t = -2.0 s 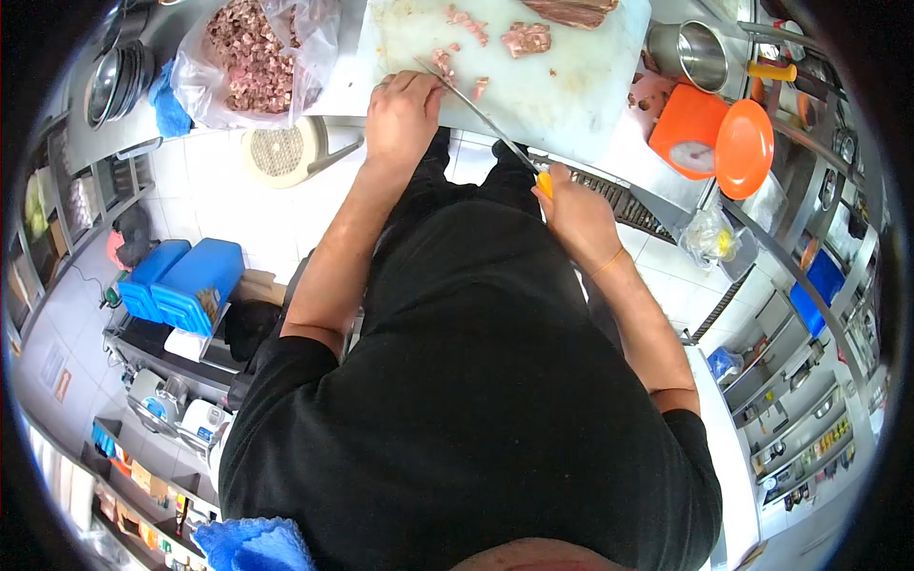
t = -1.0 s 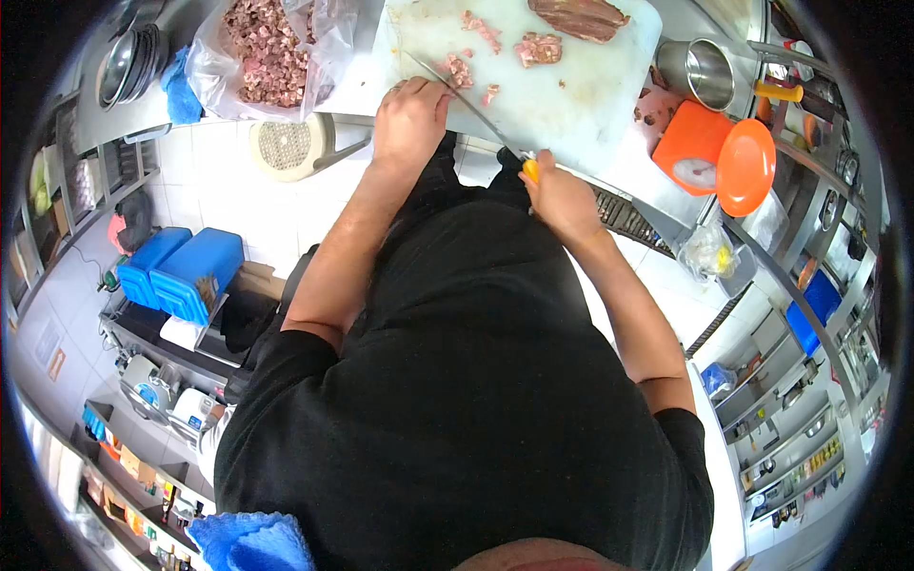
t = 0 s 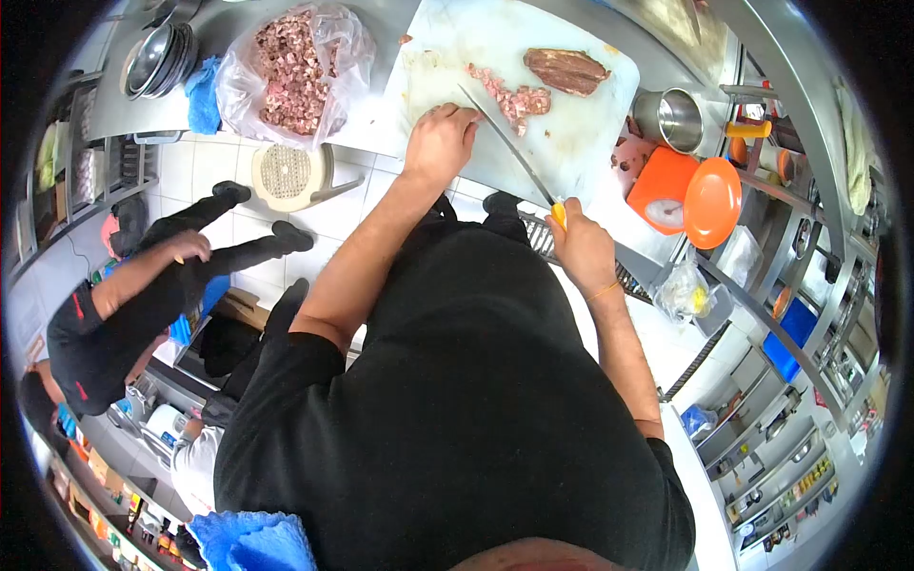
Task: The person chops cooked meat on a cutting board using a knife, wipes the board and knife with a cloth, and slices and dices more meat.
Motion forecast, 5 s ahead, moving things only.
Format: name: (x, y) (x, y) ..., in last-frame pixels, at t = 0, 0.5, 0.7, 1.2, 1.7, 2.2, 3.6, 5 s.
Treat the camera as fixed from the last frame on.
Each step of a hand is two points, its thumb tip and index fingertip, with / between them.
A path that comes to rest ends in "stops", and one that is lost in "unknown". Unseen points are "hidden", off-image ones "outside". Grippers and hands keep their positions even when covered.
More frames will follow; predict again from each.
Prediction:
yellow-handled knife: (526, 167) (509, 150) (522, 163) (506, 158) (574, 206) (551, 188) (510, 179) (570, 197)
left hand: (471, 127)/(476, 115) (474, 127)/(476, 115) (468, 132)/(468, 117) (473, 124)/(472, 120) (455, 63)/(446, 39) (415, 51)/(410, 26) (453, 106)/(451, 101) (510, 94)/(499, 63)
right hand: (550, 218)/(568, 215) (529, 200)/(549, 193) (543, 214)/(563, 209) (523, 202)/(542, 199) (563, 256)/(568, 266) (538, 233)/(545, 243) (522, 229)/(548, 230) (562, 249)/(576, 260)

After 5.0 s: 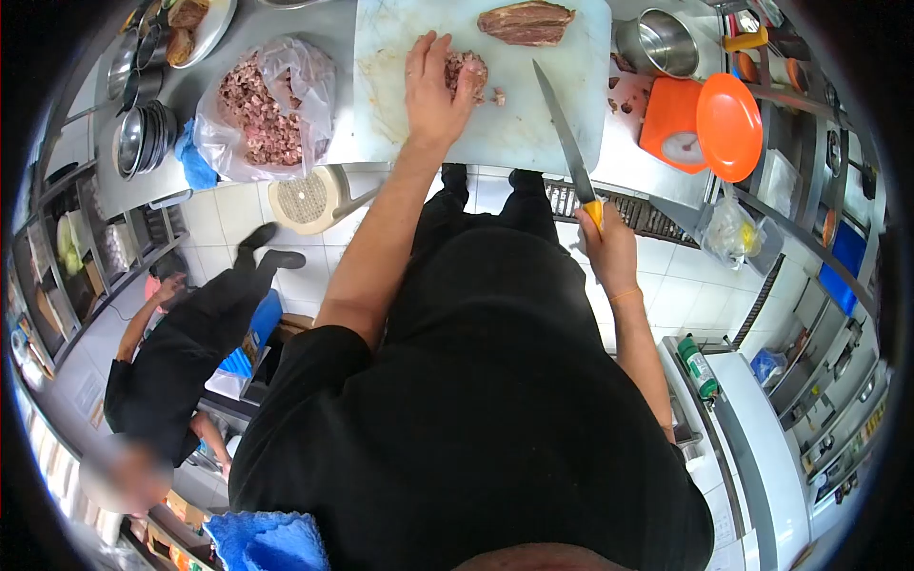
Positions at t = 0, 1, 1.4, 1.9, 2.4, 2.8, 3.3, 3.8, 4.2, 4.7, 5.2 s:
yellow-handled knife: (573, 156) (475, 142) (331, 128) (496, 81) (518, 103) (511, 81) (496, 90) (499, 85) (554, 119) (629, 216) (650, 229)
blue wiping cloth: (193, 158) (193, 158) (193, 158) (193, 158) (193, 158) (193, 158) (193, 158) (196, 140) (241, 68) outside (508, 62)
pile of diced meat: (466, 73) (438, 70) (233, 95) hidden hidden hidden hidden hidden hidden hidden hidden
left hand: (469, 66)/(447, 39) (435, 64)/(438, 51) (226, 80)/(220, 72) (244, 85)/(224, 80) (291, 101)/(264, 85) (318, 100)/(282, 80) (186, 173)/(170, 173) (197, 149)/(188, 155) (242, 81)/(229, 82) outside (526, 89)/(499, 72)
right hand: (577, 213)/(597, 221) (475, 173)/(493, 178) (359, 162)/(388, 144) (519, 139)/(541, 136) (543, 156)/(568, 155) (525, 142)/(545, 143) (518, 140)/(542, 133) (521, 141)/(547, 137) (557, 183)/(579, 186) (613, 272)/(620, 278) (638, 284)/(647, 287)

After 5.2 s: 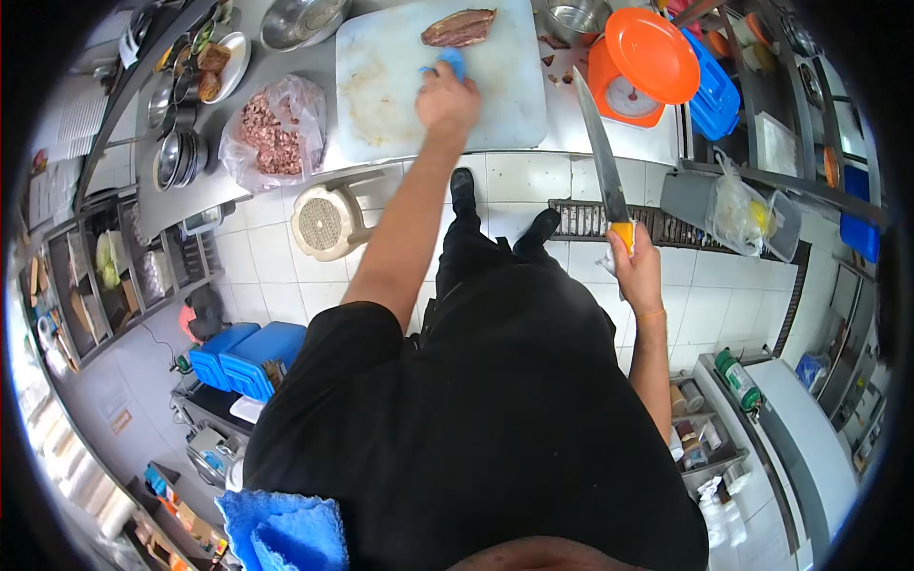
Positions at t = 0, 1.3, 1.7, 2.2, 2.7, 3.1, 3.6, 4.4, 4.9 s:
yellow-handled knife: (607, 174) (578, 135) (568, 127) (538, 114) (339, 110) (305, 119) (301, 149) (523, 109) (555, 119)
blue wiping cloth: (448, 63) (347, 66) (333, 53) (317, 103) (336, 128) (330, 130) (257, 126) (220, 130) (220, 130)
left hand: (466, 80)/(443, 72) (348, 79)/(338, 63) (331, 65)/(319, 63) (284, 107)/(302, 82) (317, 146)/(329, 103) (332, 127)/(330, 113) (239, 113)/(248, 107) (247, 85)/(225, 88) (469, 46)/(469, 9)
right hand: (610, 232)/(624, 239) (586, 198)/(603, 203) (578, 190)/(597, 194) (555, 180)/(571, 176) (366, 154)/(378, 159) (340, 164)/(362, 169) (320, 169)/(346, 170) (532, 155)/(551, 171) (569, 159)/(584, 168)

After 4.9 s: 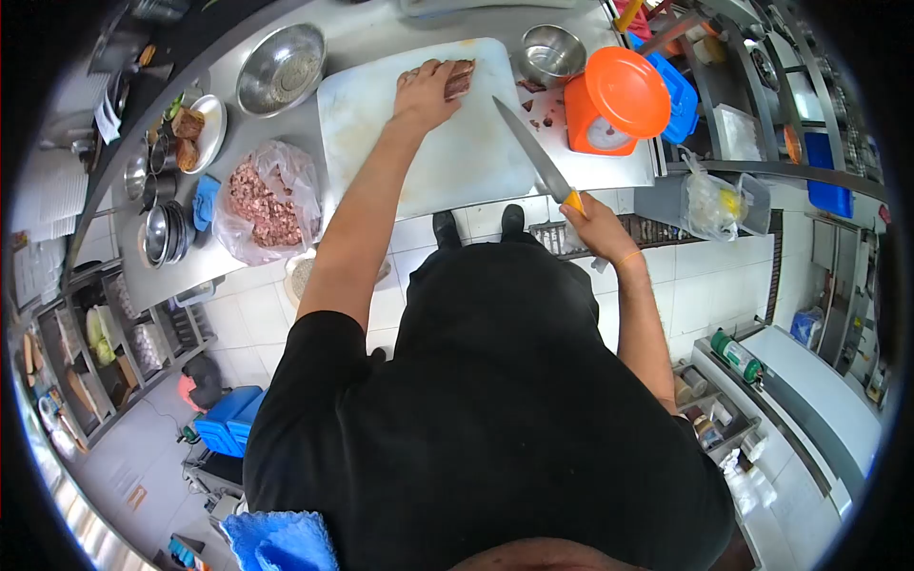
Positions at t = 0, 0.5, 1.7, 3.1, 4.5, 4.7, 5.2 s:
yellow-handled knife: (546, 167) (552, 151) (503, 159) (490, 153) (483, 154) (471, 149) (478, 154)
slab of cooked meat: (448, 79) (448, 128) (426, 143) stops
left hand: (455, 101)/(451, 62) (451, 148)/(457, 110) (425, 139)/(414, 126) (419, 140)/(409, 126) stops
right hand: (564, 205)/(576, 208) (575, 183)/(586, 183) (545, 188)/(557, 177) (526, 179)/(537, 167) (517, 178)/(529, 168) (507, 174)/(519, 164) (515, 178)/(525, 171)

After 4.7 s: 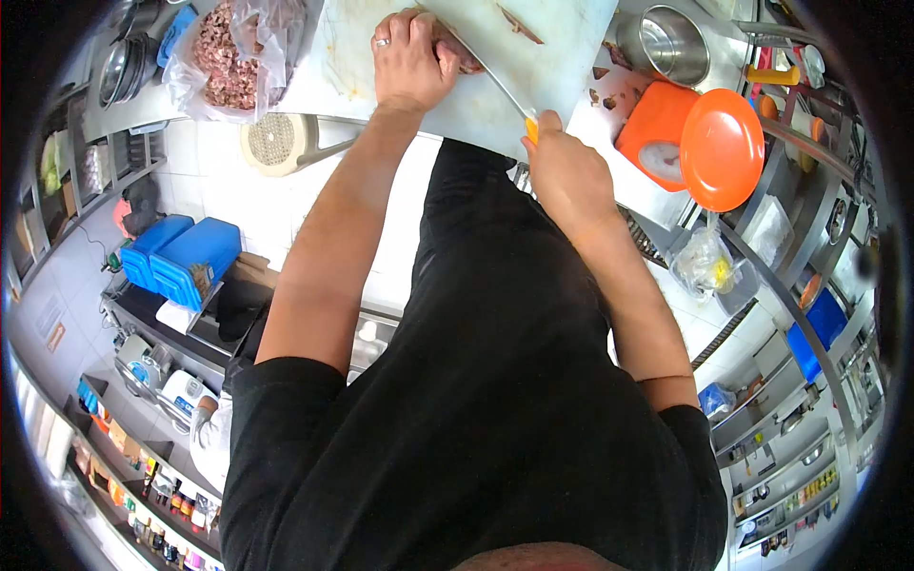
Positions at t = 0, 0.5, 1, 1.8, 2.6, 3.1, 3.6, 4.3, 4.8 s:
yellow-handled knife: (503, 89) (507, 98) (507, 100) (505, 102) (489, 82) (498, 97) (508, 108) (527, 104) (499, 105)
slab of cooked meat: (448, 47) (447, 44) (443, 46) (443, 46) (443, 45) (440, 45) (440, 45) (435, 43) (429, 45)
left hand: (444, 46)/(433, 19) (443, 48)/(432, 21) (442, 42)/(430, 17) (438, 42)/(422, 12) (437, 43)/(423, 16) (437, 44)/(425, 19) (439, 43)/(424, 14) (431, 40)/(420, 17) (423, 38)/(411, 14)
right hand: (528, 143)/(549, 138) (534, 151)/(552, 149) (530, 146)/(550, 141) (531, 157)/(554, 151) (510, 130)/(534, 125) (524, 152)/(543, 149) (533, 161)/(550, 157) (546, 158)/(569, 152) (526, 158)/(547, 154)

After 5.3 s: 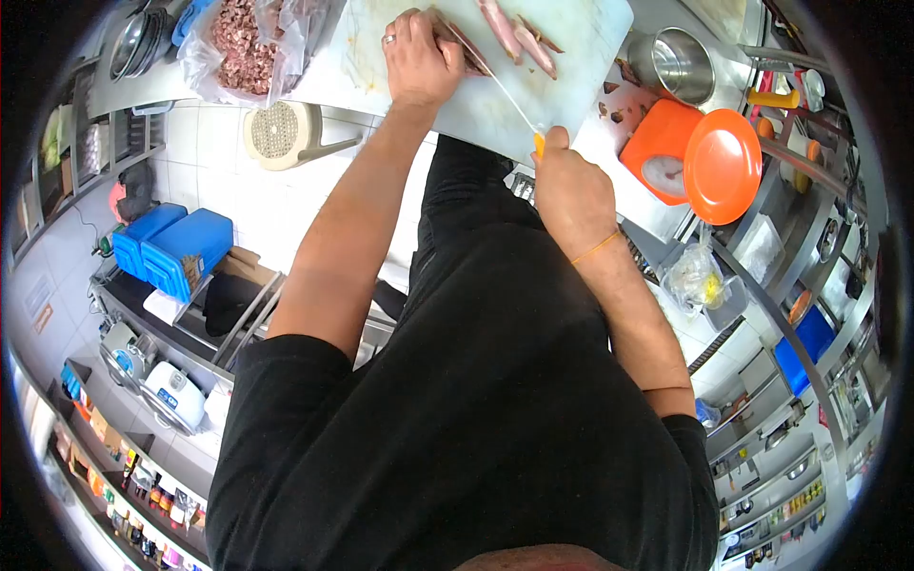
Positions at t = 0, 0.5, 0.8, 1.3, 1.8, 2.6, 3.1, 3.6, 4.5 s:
yellow-handled knife: (513, 101) (496, 79) (488, 69) (487, 66) (490, 67) (513, 104) (490, 72) (486, 66) (491, 72)
right hand: (543, 156)/(557, 157) (540, 135)/(544, 133) (531, 121)/(533, 120) (530, 116)/(531, 112) (522, 117)/(531, 114) (538, 160)/(557, 155) (522, 119)/(536, 117) (511, 113)/(529, 108) (514, 123)/(529, 117)

